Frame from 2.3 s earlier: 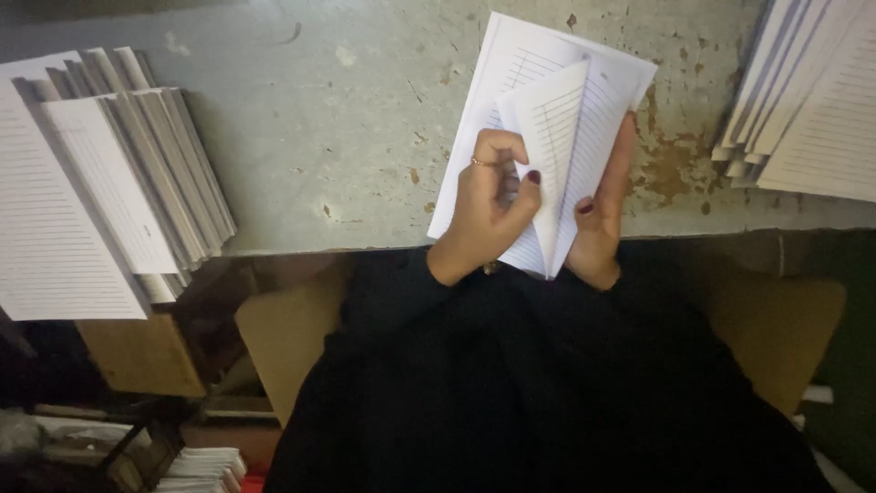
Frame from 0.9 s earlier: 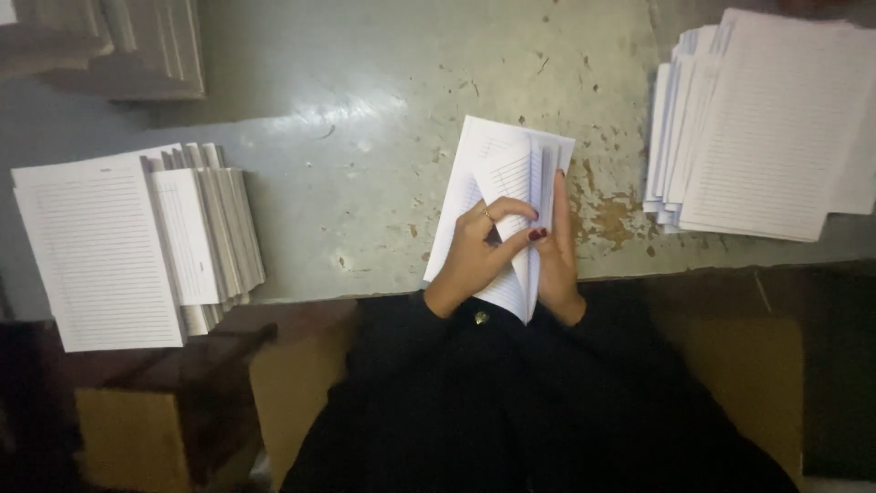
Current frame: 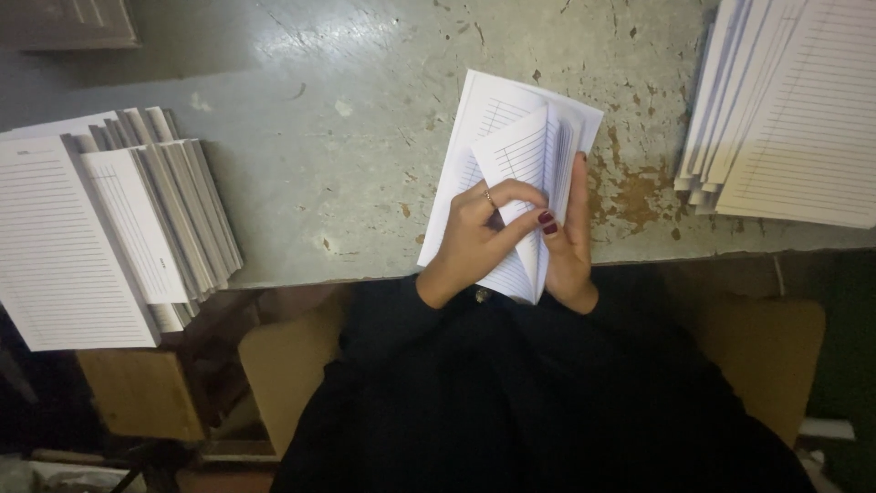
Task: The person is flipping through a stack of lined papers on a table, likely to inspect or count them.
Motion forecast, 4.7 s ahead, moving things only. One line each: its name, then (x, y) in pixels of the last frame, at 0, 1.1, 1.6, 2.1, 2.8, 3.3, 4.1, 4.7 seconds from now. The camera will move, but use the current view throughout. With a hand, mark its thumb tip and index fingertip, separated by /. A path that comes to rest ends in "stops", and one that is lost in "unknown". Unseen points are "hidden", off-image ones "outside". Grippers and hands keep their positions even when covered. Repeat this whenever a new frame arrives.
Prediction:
left hand: (548, 211)/(547, 204) (532, 205)/(545, 191) (552, 214)/(549, 194) (550, 211)/(549, 194) (530, 206)/(547, 195) (552, 211)/(549, 195) (524, 204)/(503, 140) (550, 212)/(548, 200)

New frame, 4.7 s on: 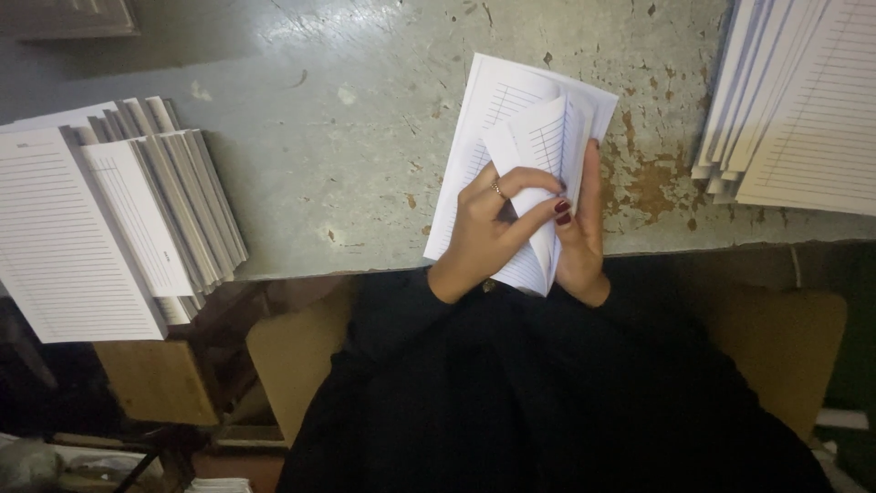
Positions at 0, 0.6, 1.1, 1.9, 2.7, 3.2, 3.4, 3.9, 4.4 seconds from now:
stack of lined papers: (524, 170) (523, 169) (523, 174) outside outside stops
thin bundle of lined sheets: hidden hidden hidden hidden (513, 169) (504, 192) (549, 223) outside (871, 76)
left hand: (560, 202)/(558, 189) (558, 200)/(557, 189) (557, 199)/(557, 188) (489, 251)/(490, 147) (448, 251)/(432, 212) (439, 247)/(439, 210) (483, 277)/(498, 232) (535, 243)/(538, 204) (535, 229)/(536, 188)
right hand: (557, 212)/(590, 146) (556, 213)/(592, 148) (560, 214)/(593, 148) (540, 231)/(573, 179) (573, 215)/(563, 196) (560, 284)/(551, 268) (601, 311)/(608, 297) outside outside/(810, 242)

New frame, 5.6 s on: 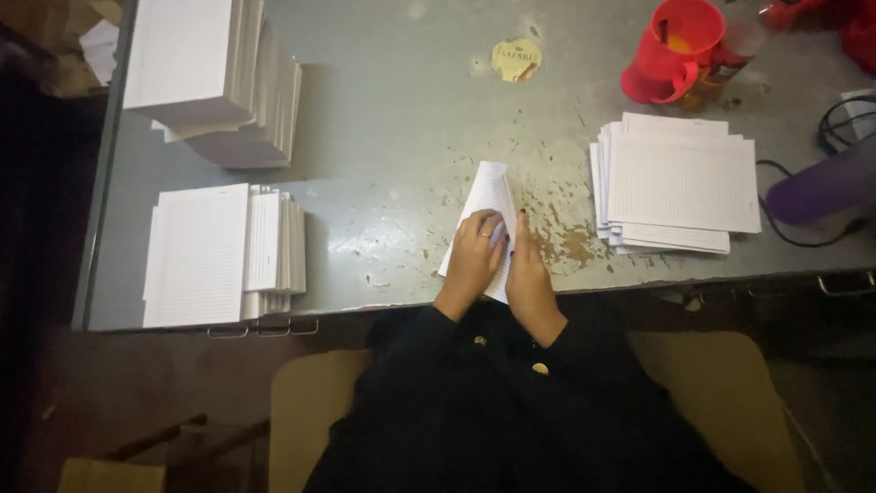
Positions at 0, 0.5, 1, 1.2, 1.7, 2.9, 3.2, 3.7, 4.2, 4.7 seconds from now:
stack of lined papers: (482, 230) (470, 169) (488, 178) (486, 186) (475, 164) (469, 159) (471, 169) stops
left hand: (505, 235)/(504, 215) (503, 227)/(504, 216) (507, 216)/(511, 225) (501, 210)/(507, 225) (507, 228)/(501, 230) (494, 219)/(472, 190) (502, 227)/(503, 213) stops
right hand: (517, 253)/(520, 214) (523, 234)/(531, 211) (538, 293)/(544, 270) (535, 302)/(538, 283) (510, 248)/(531, 216) (511, 238)/(529, 209) stops

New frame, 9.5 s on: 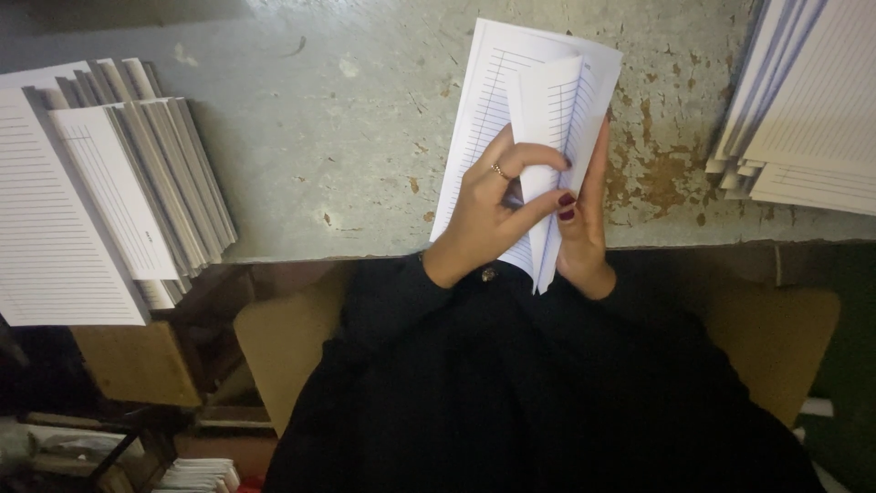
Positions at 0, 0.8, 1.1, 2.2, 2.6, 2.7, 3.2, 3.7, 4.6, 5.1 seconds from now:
left hand: (570, 191)/(567, 162) (567, 191)/(568, 162) (530, 177)/(547, 137) (556, 182)/(555, 146) (563, 187)/(566, 169) (570, 190)/(568, 169) (569, 189)/(566, 170) (560, 185)/(561, 140) (525, 172)/(540, 125) (572, 188)/(570, 162)

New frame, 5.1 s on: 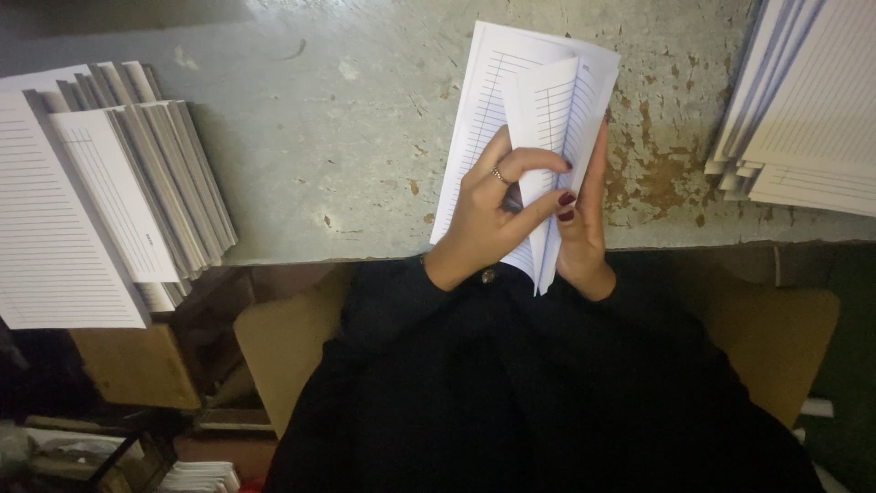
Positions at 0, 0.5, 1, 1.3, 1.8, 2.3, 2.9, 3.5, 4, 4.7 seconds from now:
stack of lined papers: (526, 152) (525, 152) (524, 153) (524, 154) (525, 153) (534, 158) (519, 155) (519, 155) (519, 155) (508, 178)
thin bundle of lined sheets: hidden hidden hidden hidden hidden (525, 185) (507, 241) outside outside outside
left hand: (571, 189)/(570, 163) (566, 188)/(568, 164) (555, 189)/(559, 174) (567, 191)/(564, 173) (565, 191)/(564, 173) (524, 181)/(535, 169) (446, 249)/(435, 204) (548, 254)/(554, 216) (545, 217)/(544, 173) (549, 216)/(563, 205)
right hand: (567, 204)/(609, 126) (570, 205)/(611, 126) (564, 204)/(606, 125) (565, 207)/(607, 127) (566, 205)/(609, 129) (584, 228)/(600, 152) (575, 239)/(571, 232) outside (742, 253)/(709, 255) (560, 251)/(594, 199)

